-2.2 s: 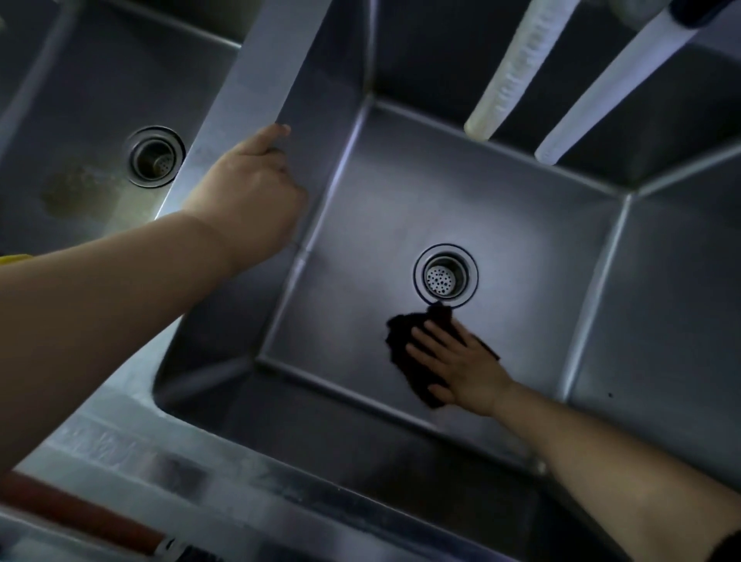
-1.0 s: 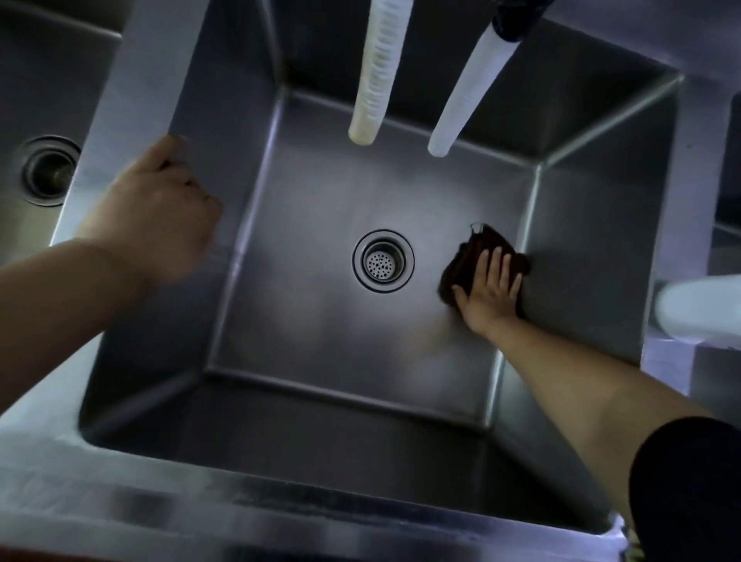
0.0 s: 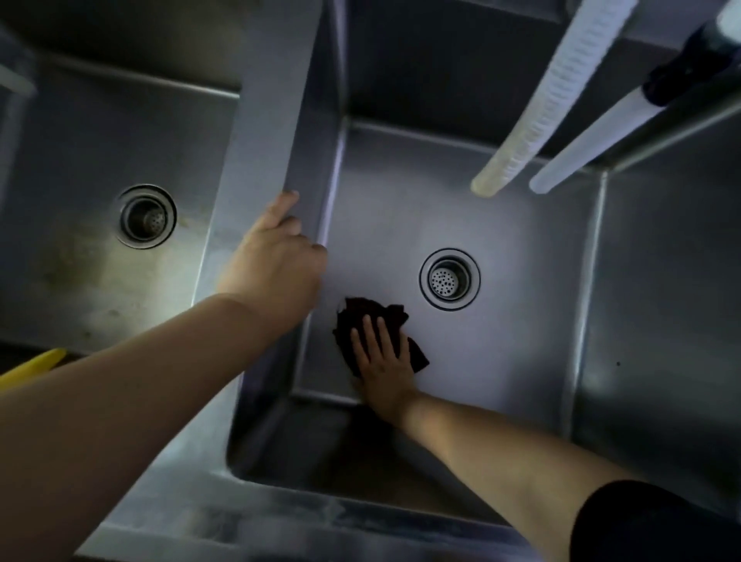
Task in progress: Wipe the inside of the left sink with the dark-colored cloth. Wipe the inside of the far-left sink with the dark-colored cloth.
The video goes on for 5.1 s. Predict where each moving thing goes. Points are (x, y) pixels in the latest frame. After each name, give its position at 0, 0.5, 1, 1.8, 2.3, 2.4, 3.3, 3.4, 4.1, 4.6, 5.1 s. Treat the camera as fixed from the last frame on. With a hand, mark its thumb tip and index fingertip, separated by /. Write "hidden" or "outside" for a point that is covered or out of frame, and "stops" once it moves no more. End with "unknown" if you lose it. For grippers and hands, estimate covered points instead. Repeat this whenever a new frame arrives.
dark brown cloth: (375, 337) (409, 347) (255, 433) outside outside (40, 287) (214, 289) (228, 253) (262, 128) (184, 233) (211, 137)
left hand: (307, 267)/(298, 272) (322, 281)/(314, 282) (230, 423)/(244, 392) outside outside outside/(11, 264) (74, 259)/(96, 237) (81, 251)/(94, 226) (71, 212)/(30, 169) (51, 239)/(32, 181) (13, 244)/(35, 175)
right hand: (352, 372)/(358, 325) (412, 372)/(421, 328) (264, 468)/(281, 401) outside (14, 305)/(31, 289) (69, 289)/(76, 274) (178, 275)/(231, 271) (195, 246)/(244, 232) (237, 129)/(265, 102) (153, 255)/(169, 216) (182, 140)/(195, 104)

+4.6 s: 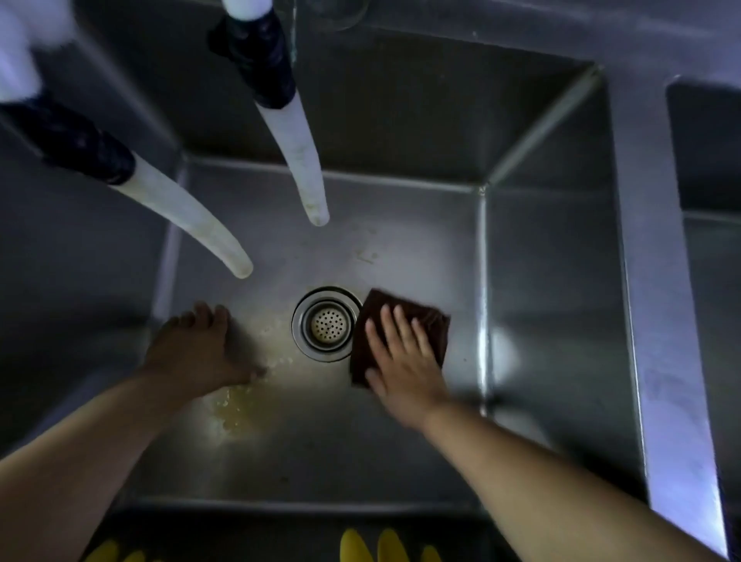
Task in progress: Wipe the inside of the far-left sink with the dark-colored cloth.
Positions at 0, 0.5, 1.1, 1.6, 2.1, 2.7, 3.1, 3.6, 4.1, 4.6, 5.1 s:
dark brown cloth: (398, 340) (410, 231) (300, 274) (425, 215) (278, 251) (258, 213) (218, 235) (186, 389) (218, 461) (240, 314) (326, 429)
left hand: (259, 371)/(220, 303) (213, 384)/(226, 296) (209, 368)/(228, 297) (185, 354)/(226, 299) (114, 356)/(141, 341) (33, 368)/(32, 383) (25, 362)/(39, 370) (12, 366)/(19, 375) (7, 371)/(33, 360) (15, 367)/(34, 360) (13, 370)/(50, 350)
right hand: (368, 370)/(374, 321) (377, 237)/(389, 198) (278, 291)/(268, 251) (391, 209)/(423, 184) (245, 267)/(254, 218) (237, 229)/(227, 185) (191, 255)/(182, 210) (172, 428)/(140, 387) (249, 491)/(196, 480) (225, 351)/(195, 309) (355, 460)/(303, 439)

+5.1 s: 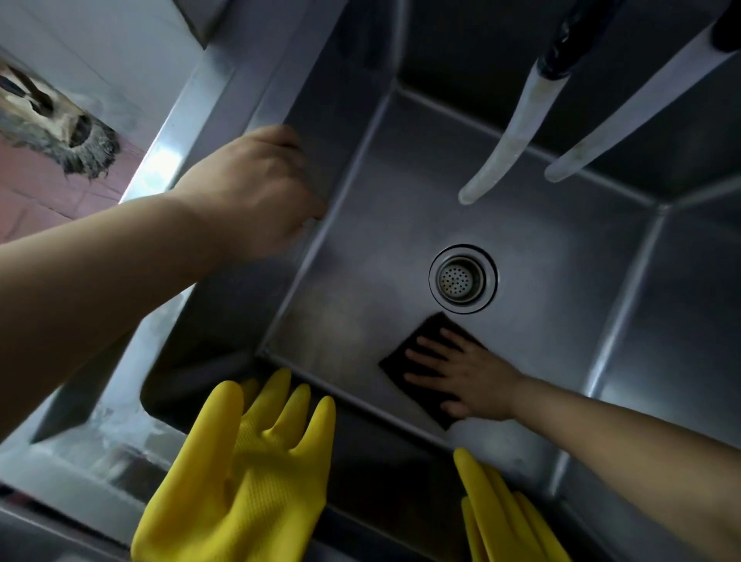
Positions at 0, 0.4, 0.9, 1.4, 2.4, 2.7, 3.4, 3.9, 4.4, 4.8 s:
dark brown cloth: (433, 369) (405, 294) (481, 354) (407, 362) (512, 332) (539, 280) (526, 379) (585, 256) (584, 286) (554, 374)
left hand: (305, 212)/(313, 210) (305, 218)/(310, 209) (317, 237)/(301, 230) (368, 307)/(380, 290) (370, 318)/(415, 257) (373, 325)/(413, 257) (379, 335)/(410, 258) (374, 331)/(408, 258) (381, 332)/(414, 258) (383, 339)/(413, 261)
right hand: (450, 404)/(412, 368) (385, 320)/(375, 275) (476, 391)/(456, 341) (402, 401)/(379, 359) (469, 344)/(499, 294) (494, 289)/(526, 244) (477, 391)/(515, 344) (536, 258)/(576, 220) (539, 289)/(581, 256) (507, 375)/(555, 340)

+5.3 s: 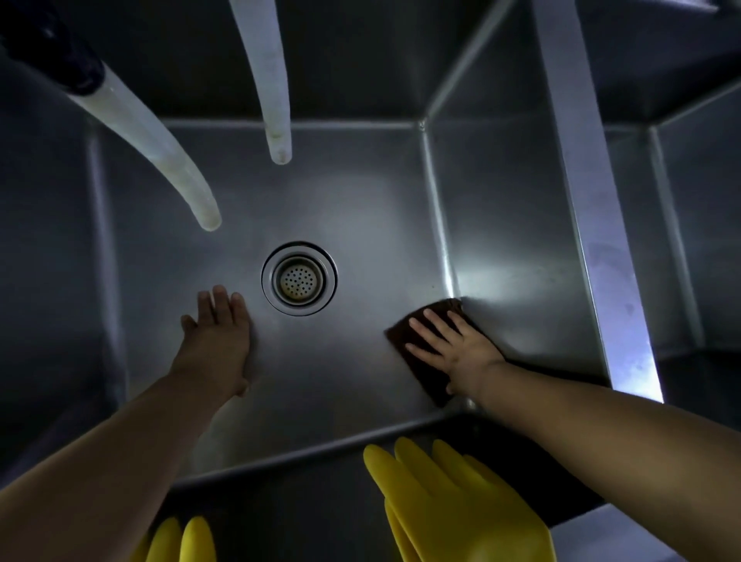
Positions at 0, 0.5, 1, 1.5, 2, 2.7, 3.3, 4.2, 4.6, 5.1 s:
dark brown cloth: (433, 348) (456, 346) (376, 338) (303, 273) (299, 270) (302, 265) (311, 274) (305, 265) (308, 264) (313, 265)
left hand: (249, 388)/(230, 292) (251, 392)/(231, 295) (242, 385)/(230, 290) (237, 381)/(228, 287) (233, 376)/(226, 287) (232, 381)/(224, 287) (224, 371)/(224, 287) (237, 354)/(249, 282) (258, 359)/(273, 271) (259, 359)/(274, 270)
right hand: (438, 386)/(402, 336) (431, 358)/(426, 351) (382, 351)/(370, 326) (296, 300)/(288, 285) (276, 297)/(291, 296) (300, 299)/(299, 295) (293, 288)/(302, 287) (289, 290)/(286, 290) (287, 292)/(283, 281) (292, 295)/(295, 291)

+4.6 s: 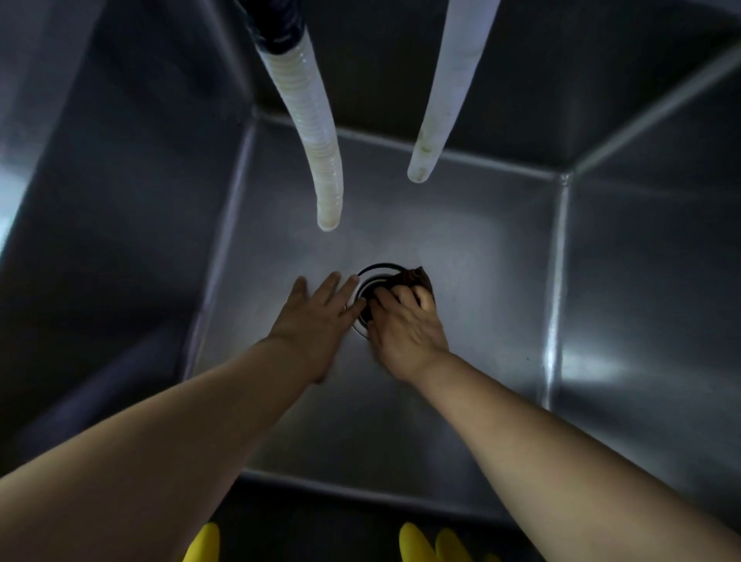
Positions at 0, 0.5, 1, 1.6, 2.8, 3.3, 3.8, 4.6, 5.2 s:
dark brown cloth: (398, 292) (402, 294) (417, 309) (443, 343) (331, 157) (234, 324) (294, 405) (406, 405) (436, 381)
left hand: (320, 372)/(362, 288) (320, 372)/(363, 288) (322, 363)/(365, 279) (319, 361)/(318, 263) (88, 210)/(113, 209) (66, 205)/(102, 208) (60, 211)/(102, 206) (77, 215)/(94, 210) (133, 249)/(119, 213)
right hand: (369, 314)/(367, 301) (373, 318)/(375, 314) (401, 321)/(414, 323) (413, 385)/(407, 333) (293, 177)/(306, 133) (223, 370)/(200, 326) (325, 452)/(283, 424) (433, 458)/(392, 418) (417, 435)/(410, 378)

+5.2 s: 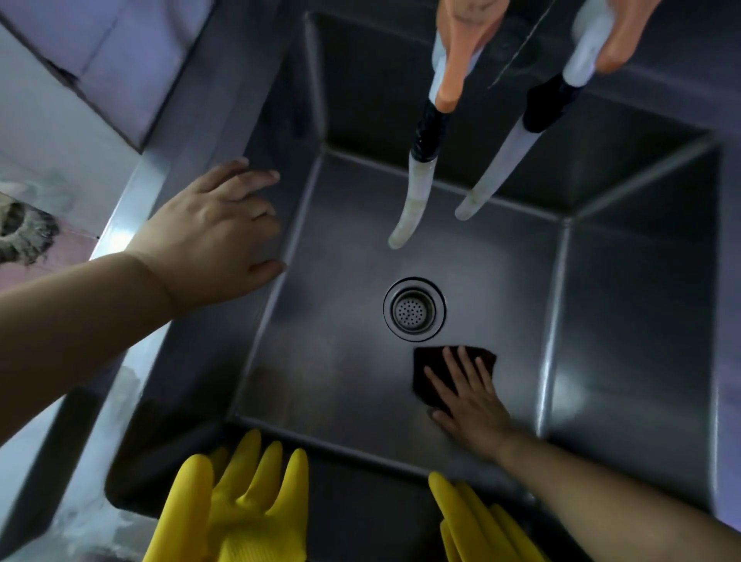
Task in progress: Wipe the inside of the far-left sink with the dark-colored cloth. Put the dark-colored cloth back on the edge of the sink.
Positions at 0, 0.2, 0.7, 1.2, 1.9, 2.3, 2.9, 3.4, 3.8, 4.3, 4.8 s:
dark brown cloth: (453, 375) (390, 374) (352, 226) (485, 256) (516, 292) (525, 272) (478, 411) (386, 334) (522, 403) outside hidden
left hand: (285, 252)/(267, 227) (289, 258)/(272, 234) (280, 247)/(269, 228) (273, 245)/(260, 234) (279, 249)/(260, 250) (278, 258)/(261, 248) (284, 249)/(256, 250) (278, 256)/(245, 257) (312, 279)/(309, 260) outside unknown
right hand: (435, 418)/(431, 372) (396, 421)/(376, 379) (339, 251)/(333, 219) (461, 273)/(470, 239) (480, 304)/(502, 275) (488, 289)/(511, 260) (471, 448)/(450, 400) (389, 338)/(389, 327) (511, 391)/(512, 357) outside unknown

